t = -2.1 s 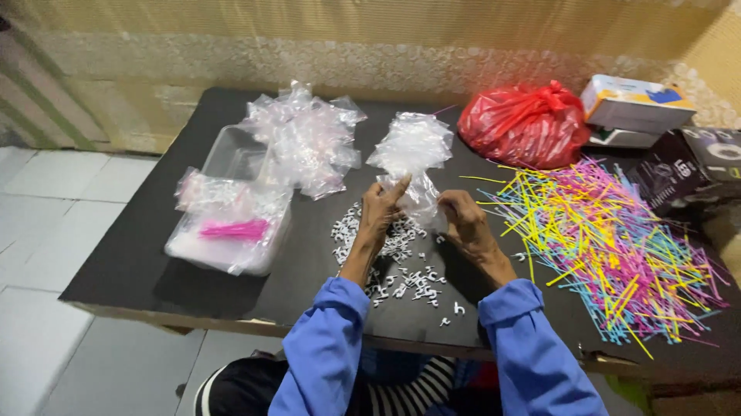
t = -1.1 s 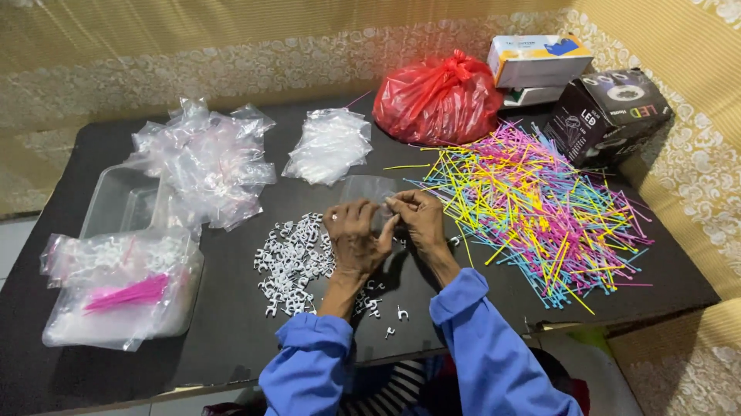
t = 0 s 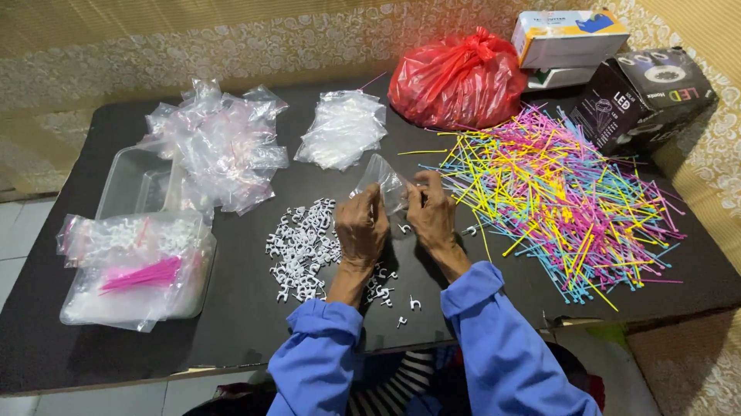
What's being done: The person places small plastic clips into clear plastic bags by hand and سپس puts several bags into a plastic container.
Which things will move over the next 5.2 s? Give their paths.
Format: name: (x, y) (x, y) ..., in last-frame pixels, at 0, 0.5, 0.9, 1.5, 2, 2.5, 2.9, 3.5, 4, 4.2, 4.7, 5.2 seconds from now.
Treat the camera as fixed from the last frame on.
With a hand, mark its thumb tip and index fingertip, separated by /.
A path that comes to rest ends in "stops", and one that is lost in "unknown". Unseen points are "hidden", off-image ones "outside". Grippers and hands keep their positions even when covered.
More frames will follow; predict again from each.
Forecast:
small clear plastic bag: (382, 183) (377, 183) (396, 195) (413, 191) (420, 194) (418, 195) (417, 195) (415, 192) (421, 193) (425, 194) (435, 203) (442, 207)
bunch of yellow cable ties: hidden hidden hidden hidden hidden hidden (501, 198) (463, 188) (429, 189) (431, 197) (438, 209) (441, 213)
left hand: (378, 193)/(379, 191) (386, 195)/(389, 188) (393, 191)/(390, 193) (404, 182)/(400, 194) (409, 186)/(405, 198) (408, 187)/(403, 200) (405, 186)/(402, 200) (403, 185)/(404, 193) (405, 195)/(411, 195) (409, 195)/(415, 196) (416, 197)/(422, 196) (429, 192)/(432, 199)
right hand: (409, 184)/(414, 180) (411, 186)/(407, 180) (486, 192)/(491, 193) (502, 203)/(500, 198) (505, 185)/(503, 182) (500, 200)/(501, 203) (503, 201)/(503, 197) (496, 195)/(487, 187) (463, 180)/(452, 182) (459, 185)/(450, 191) (465, 207)/(459, 206) (461, 202)/(452, 194)

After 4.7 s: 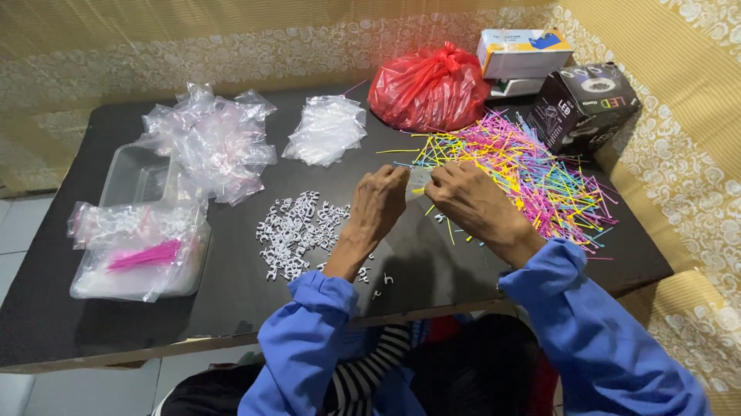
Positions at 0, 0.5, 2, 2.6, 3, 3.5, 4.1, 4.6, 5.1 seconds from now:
small clear plastic bag: (416, 184) (422, 187) (404, 180) (402, 179) (402, 180) (401, 180) (401, 180) (409, 186) (414, 190)
bunch of yellow cable ties: (418, 191) (421, 193) (405, 186) (403, 186) (401, 187) (400, 187) (402, 187) (410, 192) (415, 195)
bunch of yellow cable ties: hidden hidden hidden hidden hidden hidden (464, 184) (472, 175) (480, 167)
left hand: (399, 180)/(405, 179) (410, 174)/(413, 181) (390, 174)/(391, 179) (387, 175)/(390, 177) (387, 174)/(390, 179) (386, 179)/(387, 179) (384, 177)/(388, 180) (393, 179)/(399, 180) (399, 183)/(403, 181)
right hand: (441, 186)/(436, 186) (438, 183)/(430, 176) (450, 187)/(447, 185) (440, 184)/(456, 192) (457, 186)/(454, 181) (451, 199)/(453, 201) (461, 182)/(463, 181) (476, 156)/(479, 158) (478, 148)/(479, 141)

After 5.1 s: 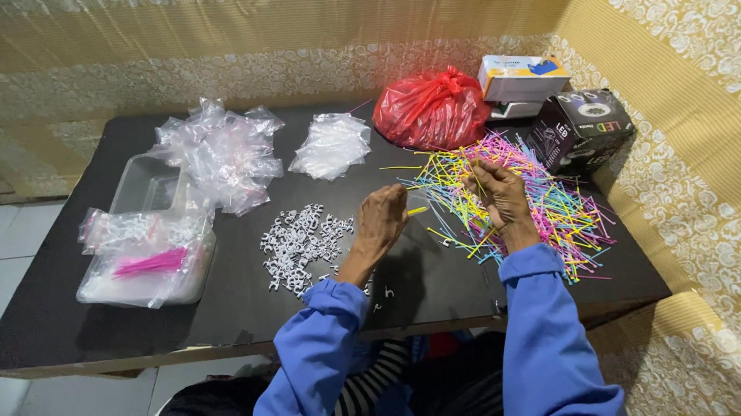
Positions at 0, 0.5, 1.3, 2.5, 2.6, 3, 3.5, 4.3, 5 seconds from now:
bunch of yellow cable ties: (478, 185) (421, 200) hidden hidden hidden hidden hidden hidden hidden
right hand: (476, 167)/(477, 160) (432, 201)/(429, 198) (429, 203)/(427, 187) (505, 203)/(500, 196) (505, 204)/(504, 198) (497, 205)/(494, 201) (499, 202)/(493, 202) (494, 208)/(487, 202) (490, 214)/(483, 210)

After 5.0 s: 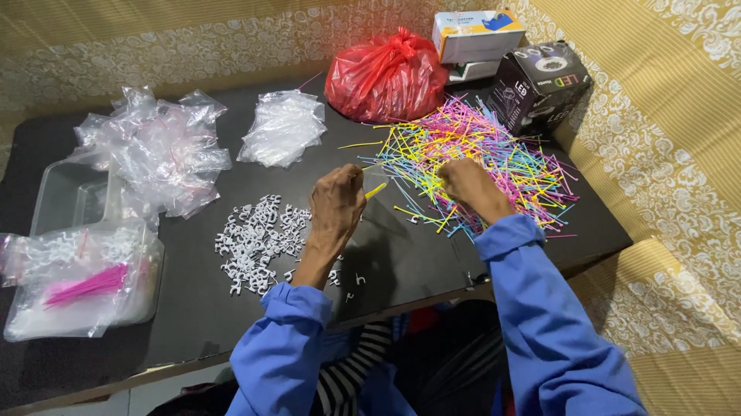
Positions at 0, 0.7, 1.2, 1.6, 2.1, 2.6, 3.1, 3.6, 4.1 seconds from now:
bunch of yellow cable ties: hidden (455, 141) (399, 151) (369, 184) hidden hidden hidden hidden hidden
right hand: (451, 184)/(444, 181) (450, 158)/(450, 152) (390, 158)/(394, 152) (392, 172)/(385, 163) (438, 210)/(440, 203) (424, 191)/(432, 184) (445, 187)/(444, 184) (427, 199)/(431, 190) (433, 205)/(425, 204)

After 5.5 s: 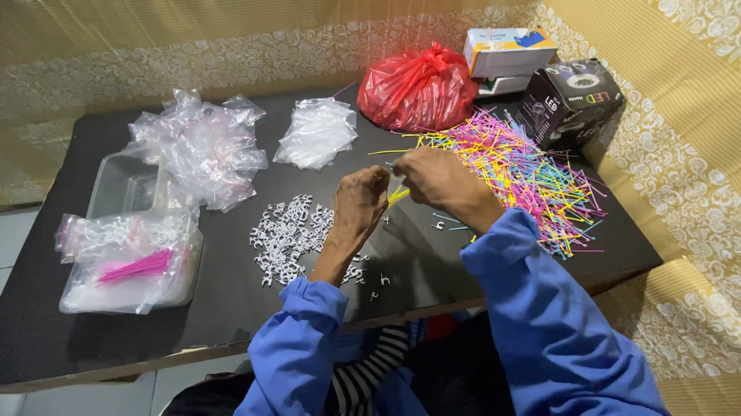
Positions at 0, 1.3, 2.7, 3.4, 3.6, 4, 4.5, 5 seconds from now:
right hand: (410, 182)/(401, 174) (490, 177)/(489, 177) (492, 169)/(484, 156) (486, 183)/(483, 180) (493, 182)/(486, 170) (483, 184)/(478, 169) (482, 196)/(478, 173) (485, 191)/(482, 196)

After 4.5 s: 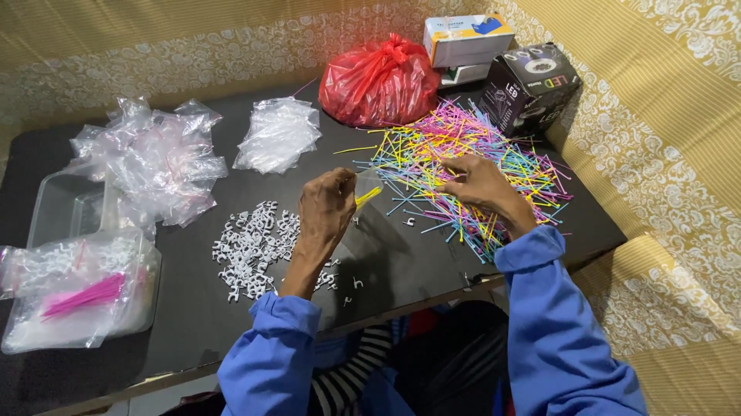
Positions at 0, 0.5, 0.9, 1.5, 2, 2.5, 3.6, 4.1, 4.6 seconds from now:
small clear plastic bag: (367, 187) (367, 187) (363, 184) (361, 185) (365, 199) (363, 199) (372, 200) stops
bunch of yellow cable ties: hidden hidden hidden (435, 156) (374, 155) (376, 160) hidden hidden hidden
left hand: (349, 182)/(356, 182) (348, 180)/(356, 180) (345, 176)/(352, 176) (344, 176)/(351, 175) (353, 175)/(357, 170) (354, 177)/(358, 171) (365, 183)/(364, 183) stops
right hand: (446, 190)/(441, 167) (451, 184)/(448, 189) (454, 190)/(451, 186) (441, 165)/(437, 159) (368, 164)/(371, 155) (369, 170)/(373, 160) (474, 209)/(481, 204) (480, 186)/(480, 180) (468, 192)/(462, 191)

